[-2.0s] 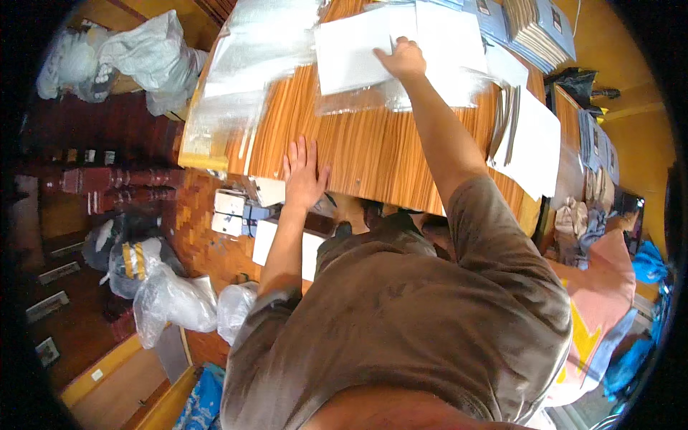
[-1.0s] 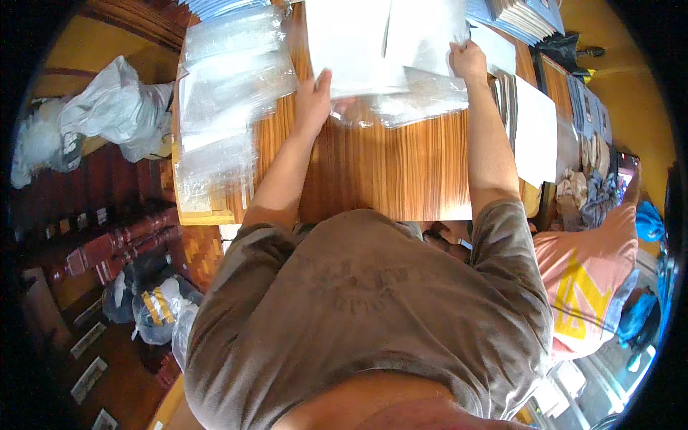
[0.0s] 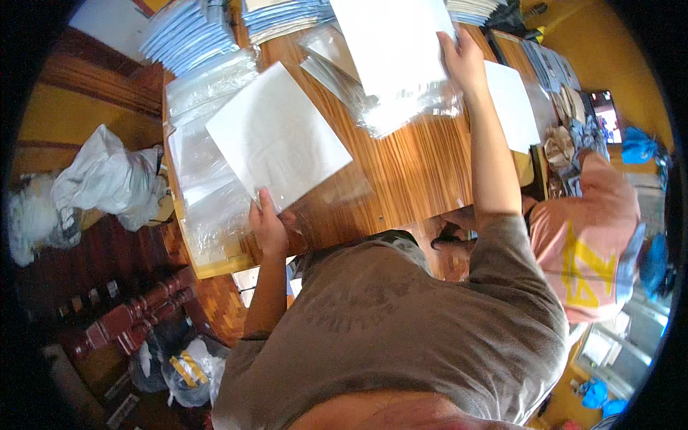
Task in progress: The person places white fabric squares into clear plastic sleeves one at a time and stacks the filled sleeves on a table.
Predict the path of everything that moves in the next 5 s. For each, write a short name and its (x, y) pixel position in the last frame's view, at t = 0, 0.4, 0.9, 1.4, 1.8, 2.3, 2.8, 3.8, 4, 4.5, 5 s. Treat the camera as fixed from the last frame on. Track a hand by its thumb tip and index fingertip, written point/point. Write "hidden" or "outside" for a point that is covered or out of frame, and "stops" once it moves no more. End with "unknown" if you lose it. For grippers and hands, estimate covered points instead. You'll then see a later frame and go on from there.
white fabric square in clear sleeve: (278, 138) (314, 163) (314, 141) (320, 128) (321, 131) (323, 132) (324, 131) (329, 136) (327, 141) (330, 142) (335, 151)
bundle of sleeved white fabric squares: (396, 45) (385, 55) (395, 101) (395, 101) (395, 101) (395, 101) (395, 101) (395, 101) (395, 101) (395, 101) hidden
left hand: (260, 191)/(267, 185) (297, 198)/(300, 190) (346, 158)/(348, 140) (362, 166)/(373, 153) (366, 168)/(378, 153) (368, 165)/(385, 154) (366, 168)/(387, 156) (355, 199)/(350, 186) (340, 221)/(333, 214) (334, 212)/(321, 206) (356, 217)/(355, 192)
right hand: (440, 33)/(447, 34) (380, 75)/(390, 57) (365, 187)/(359, 171) (384, 165)/(383, 157) (382, 188)/(377, 174) (378, 196)/(374, 185) (373, 220)/(372, 211) (385, 189)/(384, 179) (384, 183)/(385, 180) (388, 175)/(396, 174) (375, 192)/(371, 178)

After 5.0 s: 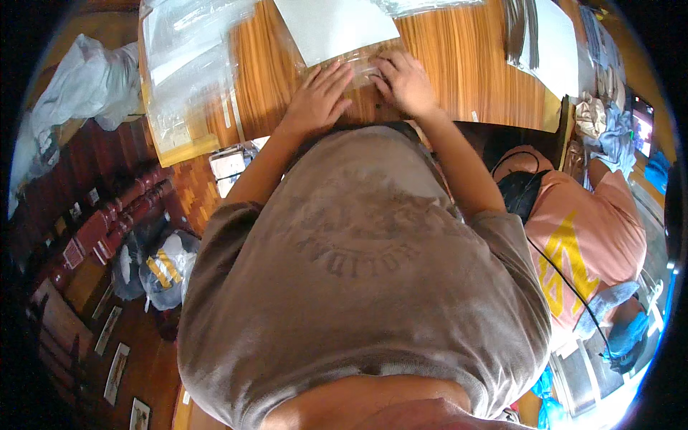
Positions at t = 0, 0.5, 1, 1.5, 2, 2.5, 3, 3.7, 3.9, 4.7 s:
white fabric square in clear sleeve: (335, 24) (339, 24) (346, 34) (346, 35) (345, 34) (342, 44) (344, 65) (342, 66) (343, 68) (364, 44)
left hand: (348, 101)/(352, 72) (353, 75)/(366, 46) (349, 87)/(368, 46) (355, 68)/(366, 44) (350, 65)/(379, 48) (360, 87)/(375, 61) (328, 124)/(329, 114) (322, 113)/(307, 116) (329, 111)/(312, 94) (355, 93)/(337, 84)
right hand: (376, 76)/(375, 59) (378, 75)/(383, 68) (400, 104)/(393, 96) (393, 102)/(392, 88) (353, 107)/(347, 98) (403, 114)/(395, 84) (409, 116)/(407, 99) (404, 87)/(413, 87) (409, 82)/(416, 81) (422, 84)/(430, 67)

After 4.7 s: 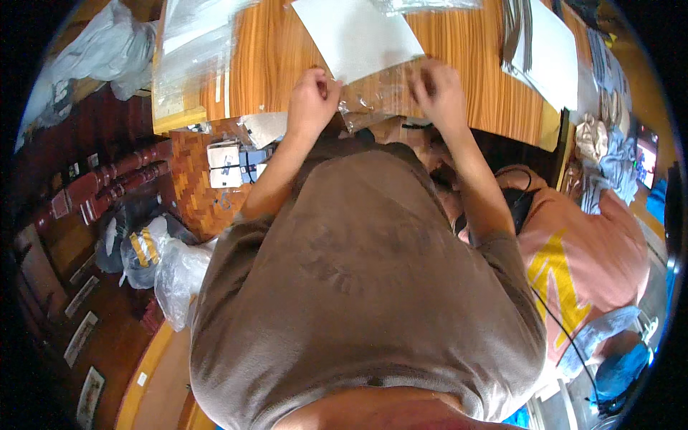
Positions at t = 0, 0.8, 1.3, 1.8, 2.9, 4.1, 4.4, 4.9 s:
white fabric square in clear sleeve: (357, 38) (127, 144) (121, 96) hidden hidden hidden hidden hidden
pile of glossy filled plastic sleeves: (193, 48) (193, 48) (207, 29) (198, 15) (197, 40) stops
left hand: (341, 84)/(326, 75) (131, 181)/(129, 178) (108, 128)/(108, 125) (165, 45)/(164, 44) (358, 15)/outside (366, 36)/(386, 27) (372, 39)/(392, 29) (371, 41)/(392, 32)
right hand: (409, 82)/(420, 68) (221, 39)/(221, 22) (215, 5)/outside (210, 32)/(211, 18) (363, 59)/(364, 36) (367, 60)/(367, 46) (379, 86)/(374, 75) (363, 99)/(343, 88)

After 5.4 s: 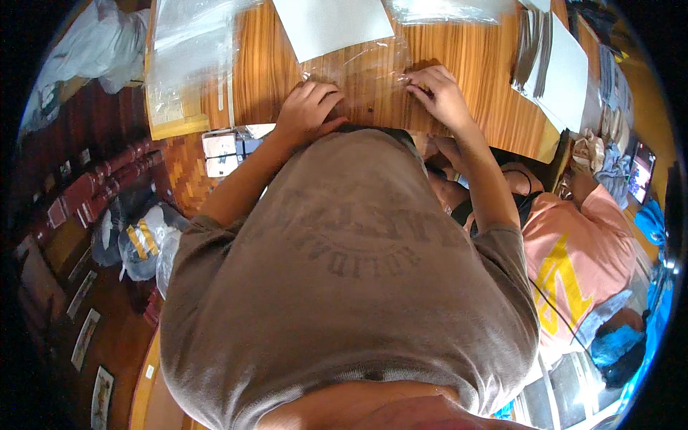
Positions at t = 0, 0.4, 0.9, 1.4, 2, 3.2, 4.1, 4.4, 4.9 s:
white fabric square in clear sleeve: (333, 21) (341, 30) (344, 37) (346, 44) (339, 36) (152, 174) hidden hidden hidden
white fabric square in clear sleeve: hidden hidden hidden hidden hidden outside outside outside (293, 0)
pile of glossy filled plastic sleeves: (191, 48) (191, 48) (191, 48) (191, 48) (191, 48) (186, 24) (185, 50) stops
left hand: (343, 112)/(341, 96) (327, 99)/(322, 96) (323, 103)/(316, 101) (321, 102)/(302, 87) (338, 130)/(337, 103) (174, 194)/(170, 186) (173, 99)/(174, 97) (262, 47)/(269, 40) (271, 16)/(264, 19)
right hand: (411, 88)/(412, 80) (407, 77)/(414, 71) (402, 78)/(410, 75) (402, 71)/(418, 64) (405, 76)/(409, 53) (198, 46)/(202, 39) outside outside (344, 67)/(341, 47)

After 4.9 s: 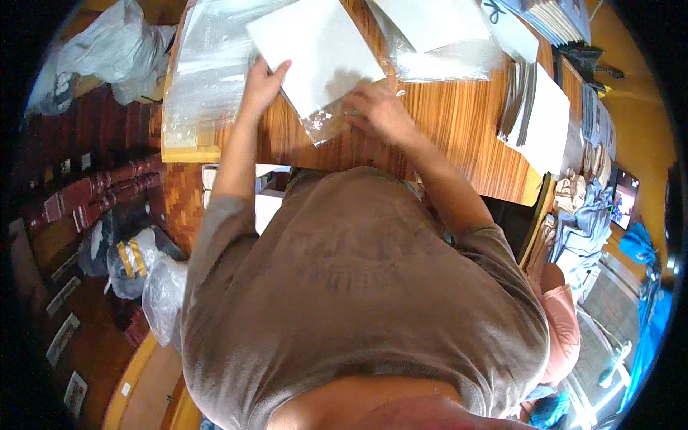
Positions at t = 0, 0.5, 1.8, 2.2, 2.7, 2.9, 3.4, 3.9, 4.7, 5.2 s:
white fabric square in clear sleeve: (315, 54) (334, 51) (331, 59) (333, 60) (333, 57) (331, 56) (332, 63) (340, 81) (346, 102) (347, 106)
left hand: (289, 62)/(281, 62) (358, 87)/(374, 73) (358, 94)/(363, 86) (357, 95)/(377, 79) (363, 94)/(387, 79) (359, 97)/(386, 80) (360, 92)/(383, 77) (346, 139)/(366, 110) (319, 162)/(326, 149) (311, 166)/(318, 153)
right hand: (350, 119)/(349, 100) (372, 104)/(378, 87) (359, 94)/(373, 75) (362, 107)/(366, 96) (387, 119)/(395, 102) (351, 111)/(366, 85) (364, 132)/(357, 114) (395, 132)/(390, 123) (335, 124)/(325, 102) (369, 159)/(364, 137)

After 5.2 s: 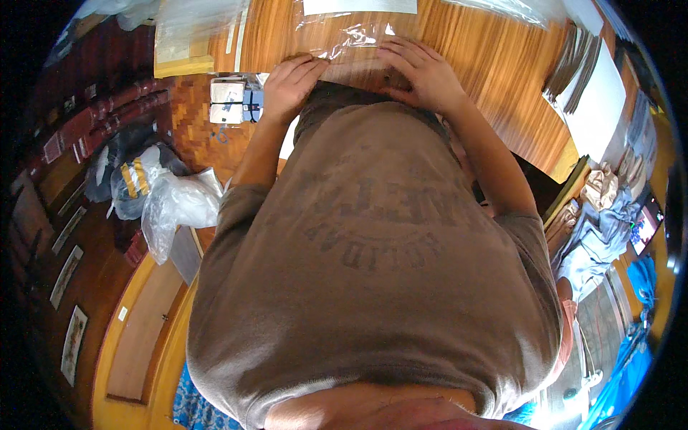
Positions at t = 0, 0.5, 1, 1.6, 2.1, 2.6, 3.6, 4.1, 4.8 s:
white fabric square in clear sleeve: (360, 5) (372, 15) (374, 15) outside outside (141, 96) hidden hidden hidden
pile of glossy filled plastic sleeves: (193, 17) (193, 17) (193, 17) (193, 17) (193, 17) outside outside stops
left hand: (316, 78)/(326, 63) (318, 69)/(316, 64) (320, 62)/(317, 47) (345, 96)/(354, 63) (307, 33)/(305, 26) (126, 145)/(125, 139) (181, 59)/(179, 54) outside (403, 24)/(428, 16)
right hand: (387, 77)/(384, 51) (419, 66)/(426, 63) (424, 59)/(437, 54) (426, 38)/(439, 22) outside (206, 31)/(202, 15) outside (384, 28)/(394, 6) (440, 36)/(443, 30)

